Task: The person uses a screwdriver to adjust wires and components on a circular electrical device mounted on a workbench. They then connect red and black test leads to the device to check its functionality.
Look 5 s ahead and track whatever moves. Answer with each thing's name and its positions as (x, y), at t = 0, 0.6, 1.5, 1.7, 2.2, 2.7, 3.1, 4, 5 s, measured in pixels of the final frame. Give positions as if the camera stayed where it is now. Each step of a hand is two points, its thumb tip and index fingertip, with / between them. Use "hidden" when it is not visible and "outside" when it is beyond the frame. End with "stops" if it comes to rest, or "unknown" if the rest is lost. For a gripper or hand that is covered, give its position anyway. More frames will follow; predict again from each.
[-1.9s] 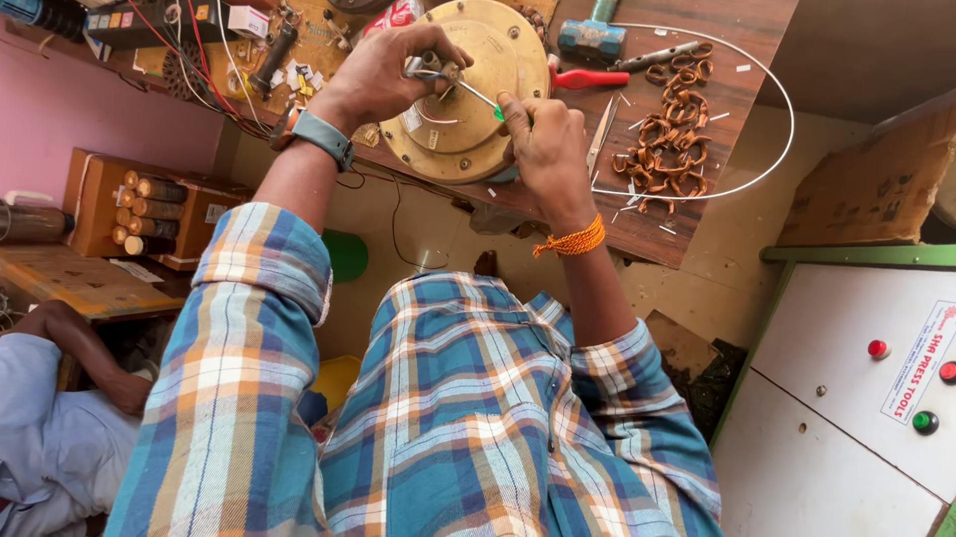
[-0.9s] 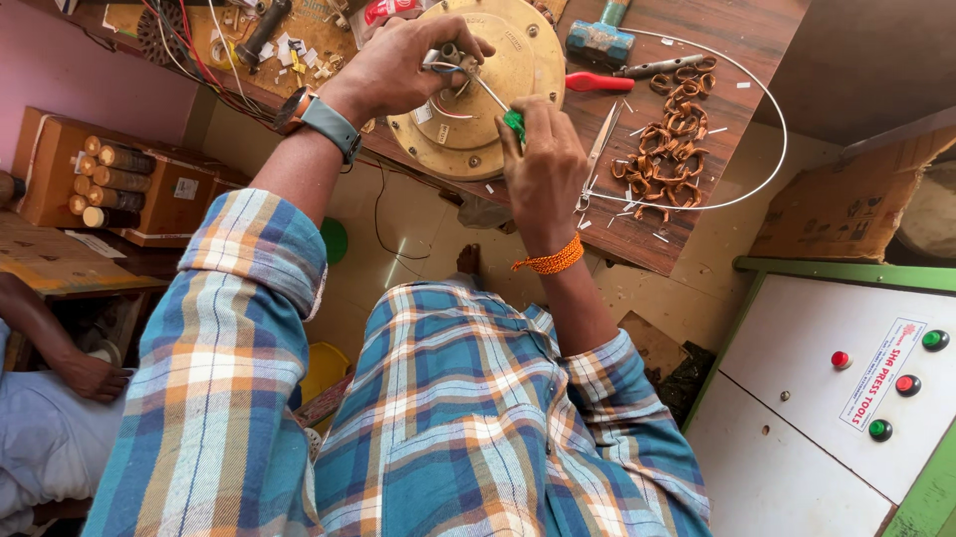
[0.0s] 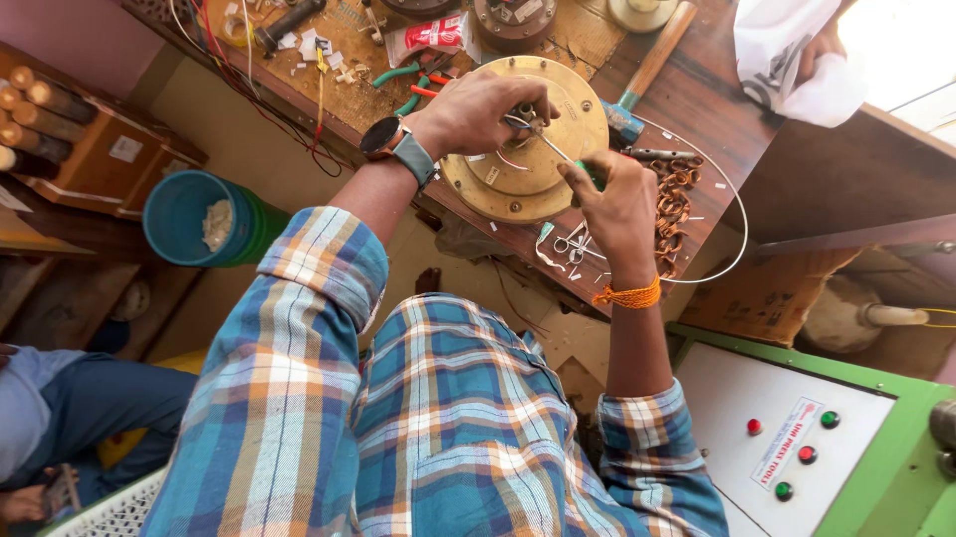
green-handled screwdriver: (575, 166) (578, 169) (582, 163) (576, 166) (581, 162) (580, 158) (601, 154) (601, 142) (592, 150)
left hand: (526, 129)/(544, 114) (534, 134)/(552, 115) (531, 132)/(551, 116) (530, 132)/(552, 113) (532, 127)/(550, 109) (534, 122)/(550, 102) (534, 121)/(554, 99) (533, 126)/(545, 93) (552, 112)/(540, 108)
right hand: (562, 165)/(575, 176) (583, 152)/(583, 177) (567, 169)/(583, 152) (564, 166)/(576, 157) (571, 158)/(583, 147) (589, 141)/(580, 143) (590, 154)/(596, 139) (570, 114)/(581, 101) (558, 129)/(561, 135)

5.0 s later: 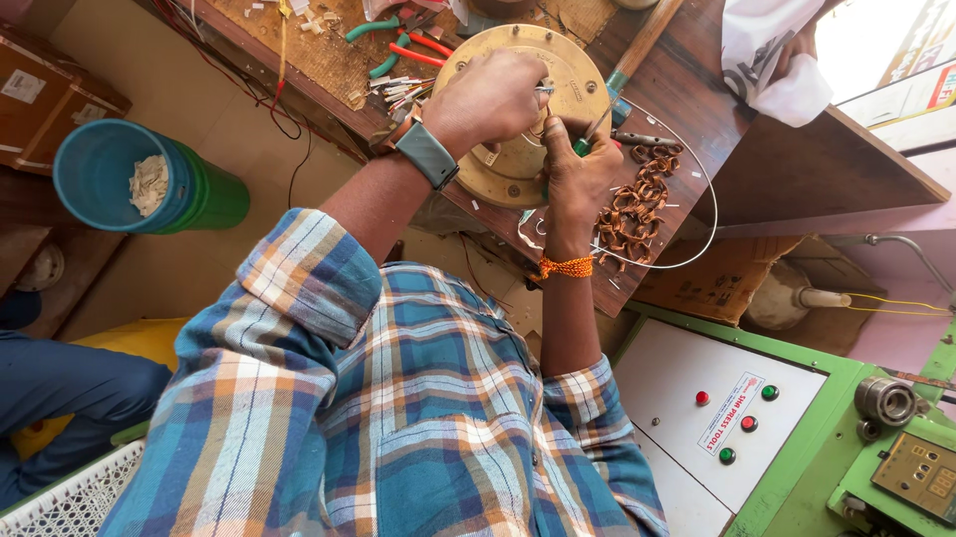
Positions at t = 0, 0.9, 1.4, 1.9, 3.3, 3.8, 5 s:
green-handled screwdriver: (584, 143) (581, 135) (581, 131) (580, 129) (583, 126) (629, 188) (555, 153)
left hand: (544, 98)/(531, 92) (540, 96)/(526, 88) (533, 141)/(531, 71) (524, 128)/(522, 77) (524, 116)/(522, 77) (515, 139)/(520, 84) (487, 96)/(515, 85)
right hand: (550, 119)/(552, 124) (549, 107)/(549, 116) (550, 101)/(548, 112) (550, 100)/(548, 109) (564, 105)/(554, 112) (630, 188)/(647, 163) (556, 156)/(557, 146)

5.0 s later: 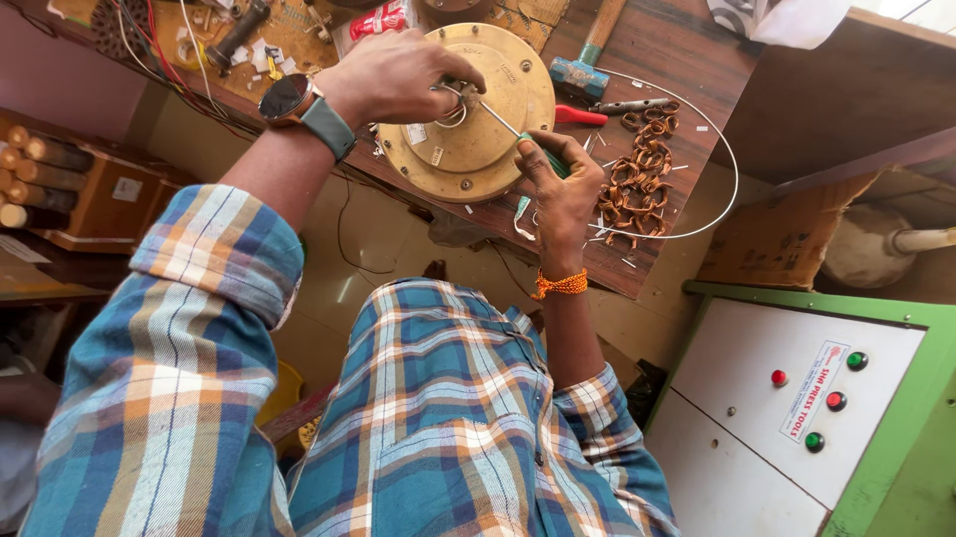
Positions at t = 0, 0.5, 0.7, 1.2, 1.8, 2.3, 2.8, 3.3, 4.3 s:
green-handled screwdriver: (526, 140) (512, 136) (507, 139) (501, 132) (506, 121) (518, 104) (523, 99) (534, 92) (520, 103)
left hand: (446, 102)/(475, 84) (441, 106)/(468, 87) (448, 105)/(466, 88) (449, 99)/(465, 85) (451, 95)/(465, 80) (472, 82)/(480, 68) (482, 80)/(493, 67) (471, 110)/(484, 71) (477, 104)/(491, 55)
right hand: (524, 143)/(529, 133) (510, 140)/(520, 128) (498, 145)/(514, 131) (500, 124)/(506, 139) (503, 112)/(514, 89) (480, 101)/(493, 93) (490, 99)/(501, 95) (497, 91)/(509, 97) (490, 93)/(499, 103)

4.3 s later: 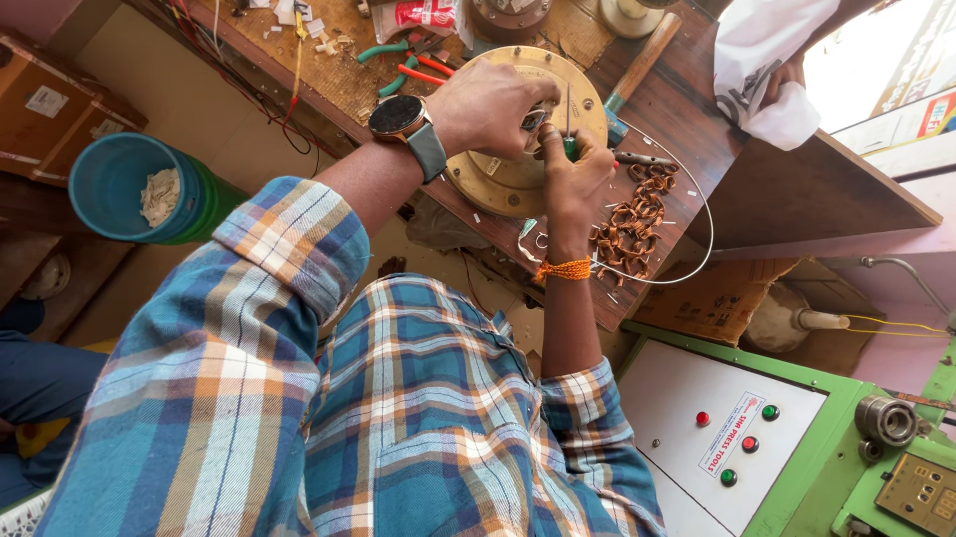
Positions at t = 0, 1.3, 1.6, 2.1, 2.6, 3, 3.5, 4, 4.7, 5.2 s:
green-handled screwdriver: (569, 142) (603, 178) (563, 174) (560, 167) (554, 171) (557, 164) (564, 169) (580, 164) (578, 158) (578, 132)
left hand: (535, 133)/(556, 93) (525, 131)/(542, 111) (513, 127)/(532, 100) (512, 125)/(527, 98) (511, 125)/(528, 99) (513, 124)/(530, 100) (513, 125)/(530, 100) (516, 125)/(531, 101) (526, 120)/(525, 96) (530, 131)/(527, 101)
right hand: (546, 126)/(548, 136) (595, 186)/(611, 154) (562, 179)/(568, 164) (561, 173)/(567, 159) (548, 175)/(559, 162) (570, 161)/(555, 171) (552, 163)/(570, 156) (559, 156)/(583, 139) (552, 140)/(553, 137) (549, 123)/(555, 125)

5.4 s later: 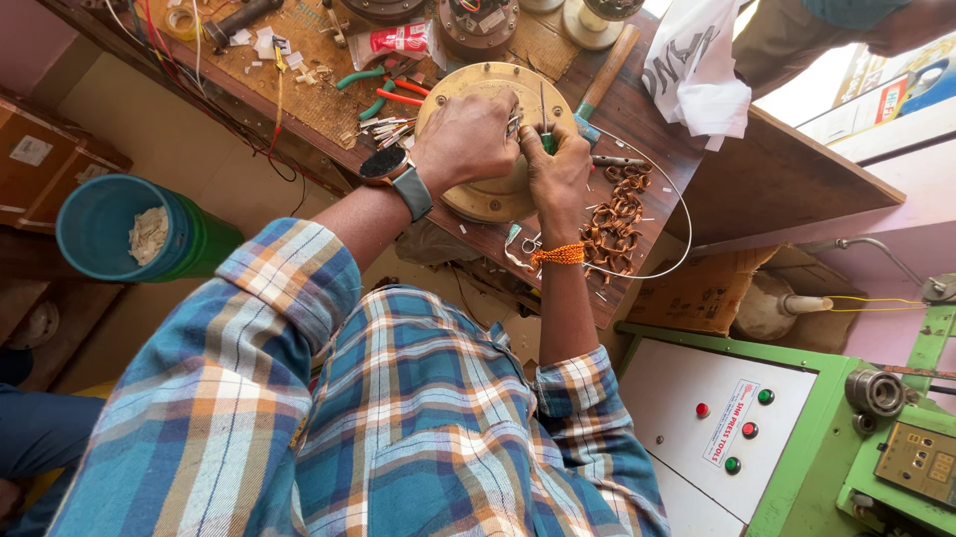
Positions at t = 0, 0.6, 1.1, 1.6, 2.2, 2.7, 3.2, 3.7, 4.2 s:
green-handled screwdriver: (547, 137) (549, 136) (572, 150) (559, 151) (563, 156) (548, 152) (546, 152) (554, 154) (555, 154)
left hand: (508, 136)/(504, 109) (513, 138)/(504, 121) (513, 139)/(509, 125) (520, 141)/(524, 107) (524, 128)/(518, 108) (507, 129)/(507, 109) (499, 126)/(502, 110) (506, 126)/(505, 114) (509, 136)/(508, 116)

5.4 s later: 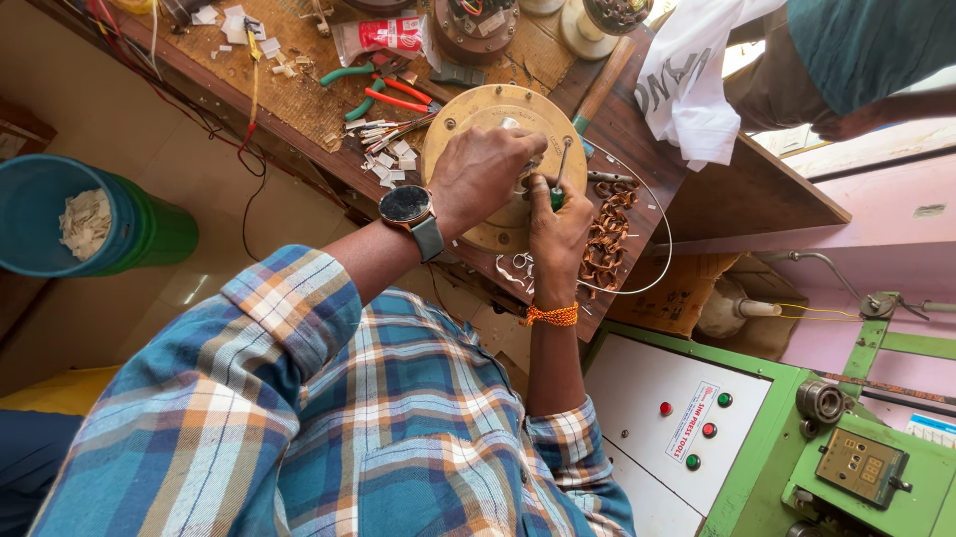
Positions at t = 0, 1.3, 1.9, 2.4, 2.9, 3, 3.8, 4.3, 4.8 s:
green-handled screwdriver: (557, 191) (572, 196) (565, 194) (569, 183) (561, 197) (563, 194) (550, 173) (549, 168) (563, 170)
left hand: (522, 162)/(532, 151) (548, 162)/(541, 152) (526, 154)/(534, 143) (522, 152)/(541, 151) (553, 126)/(544, 112) (563, 95)/(548, 80) (505, 144)/(520, 123) (515, 150)/(526, 128) (519, 171)/(519, 131)
right hand: (535, 177)/(532, 179) (546, 170)/(545, 166) (536, 168)/(537, 165) (534, 168)/(530, 160) (538, 175)/(532, 172) (541, 167)/(537, 165) (522, 155)/(523, 157) (525, 153)/(523, 154) (534, 155)/(532, 159)

